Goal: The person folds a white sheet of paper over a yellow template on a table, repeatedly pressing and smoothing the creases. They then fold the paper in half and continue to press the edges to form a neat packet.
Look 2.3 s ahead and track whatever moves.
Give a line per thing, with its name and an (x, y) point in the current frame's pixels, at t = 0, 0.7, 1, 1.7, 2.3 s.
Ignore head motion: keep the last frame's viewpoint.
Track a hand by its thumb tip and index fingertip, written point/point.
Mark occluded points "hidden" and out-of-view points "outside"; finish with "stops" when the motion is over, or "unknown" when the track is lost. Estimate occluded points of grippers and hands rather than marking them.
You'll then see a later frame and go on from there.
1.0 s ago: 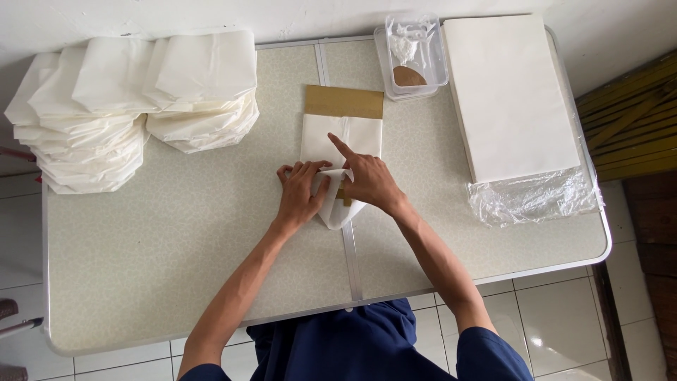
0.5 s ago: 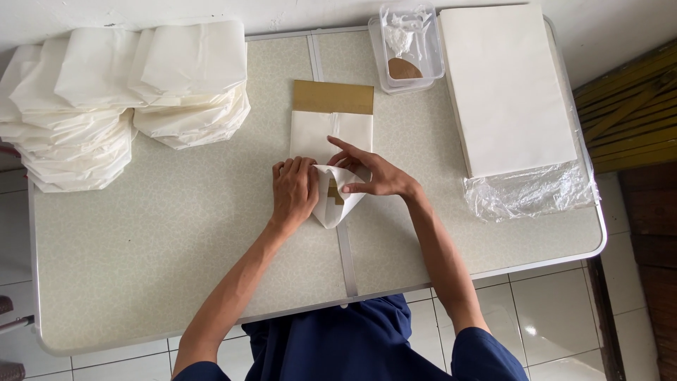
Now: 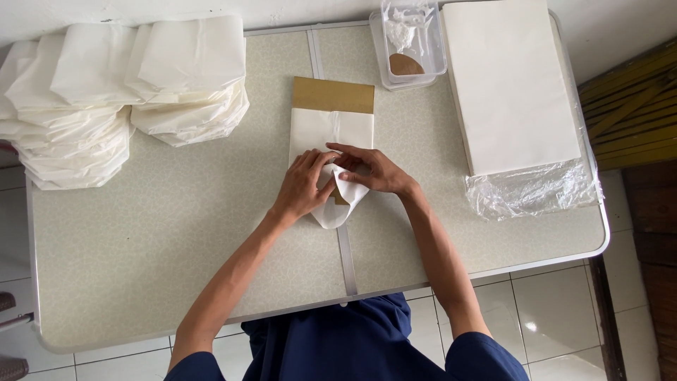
left hand: (339, 177)/(339, 158) (338, 153)/(337, 151) (339, 153)/(336, 144) (318, 157)/(324, 133) (319, 165)/(327, 144)
right hand: (338, 179)/(326, 145) (339, 182)/(336, 136) (335, 178)/(335, 134) (337, 159)/(341, 127) (338, 152)/(329, 129)

